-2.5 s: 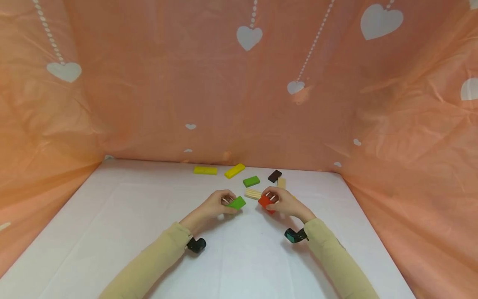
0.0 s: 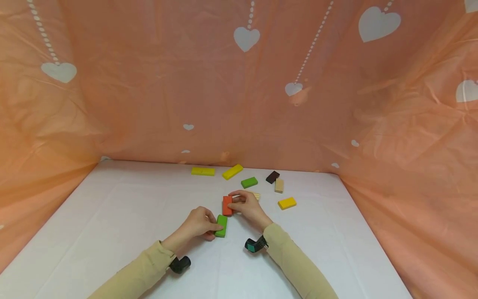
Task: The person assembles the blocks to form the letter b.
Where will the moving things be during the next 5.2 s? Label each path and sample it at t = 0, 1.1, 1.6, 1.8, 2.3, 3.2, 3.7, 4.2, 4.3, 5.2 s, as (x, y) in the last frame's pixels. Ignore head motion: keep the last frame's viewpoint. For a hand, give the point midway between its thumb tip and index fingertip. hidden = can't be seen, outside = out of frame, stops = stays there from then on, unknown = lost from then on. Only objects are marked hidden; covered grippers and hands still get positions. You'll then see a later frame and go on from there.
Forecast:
red wooden block: (227, 206) (227, 205) (225, 206) (224, 207) (224, 208) (221, 212) stops
right hand: (225, 201) (225, 200) (224, 202) (223, 203) (221, 205) (219, 209) (221, 209) (222, 194) (221, 190) (228, 174)

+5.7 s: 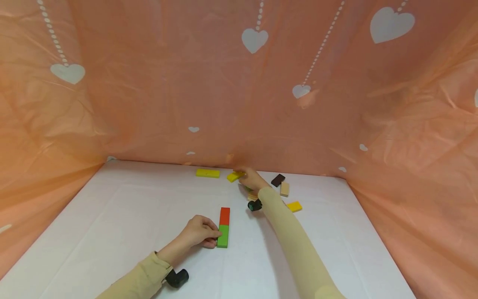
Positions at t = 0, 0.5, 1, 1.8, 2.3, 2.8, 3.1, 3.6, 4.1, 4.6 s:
long yellow wooden block: (237, 175) (234, 181) (233, 183) (233, 186) (232, 187) (233, 181) (234, 172) (235, 173) (231, 186) (228, 194)
right hand: (234, 176) (233, 179) (231, 182) (230, 185) (229, 187) (229, 182) (232, 171) (233, 168) (230, 179) (226, 187)

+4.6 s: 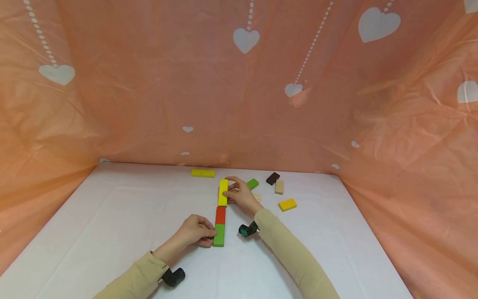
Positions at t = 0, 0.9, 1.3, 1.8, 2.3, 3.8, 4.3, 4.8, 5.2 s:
right hand: (221, 186) (220, 189) (220, 191) (219, 193) (220, 195) (217, 176) (211, 174) (206, 175) (205, 177)

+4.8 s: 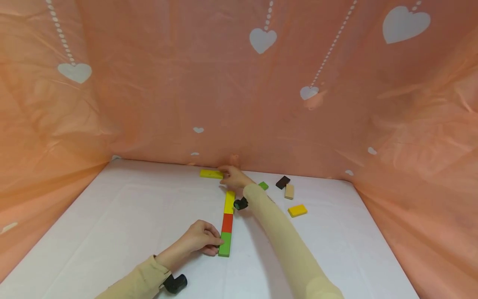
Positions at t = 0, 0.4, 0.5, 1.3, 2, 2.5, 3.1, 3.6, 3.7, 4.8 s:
long yellow wooden block: (211, 174) (210, 179) (209, 179) (209, 180) (210, 181) (213, 183) (219, 178) (234, 168) (236, 166) (242, 174)
right hand: (215, 176) (215, 178) (214, 179) (214, 183) (214, 183) (217, 185) (223, 177) (237, 162) (239, 161) (242, 164)

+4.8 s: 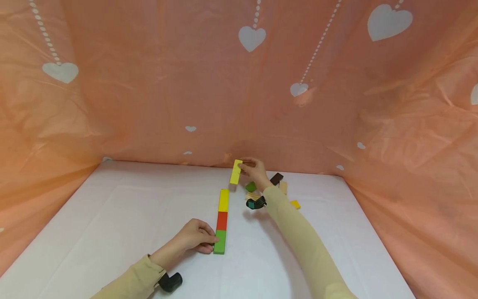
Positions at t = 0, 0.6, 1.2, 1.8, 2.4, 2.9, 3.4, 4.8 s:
long yellow wooden block: (236, 172) (233, 174) (230, 177) (228, 178) stops
right hand: (236, 162) (232, 164) (231, 168) (229, 170) (227, 173) (226, 175) (225, 175) (233, 164)

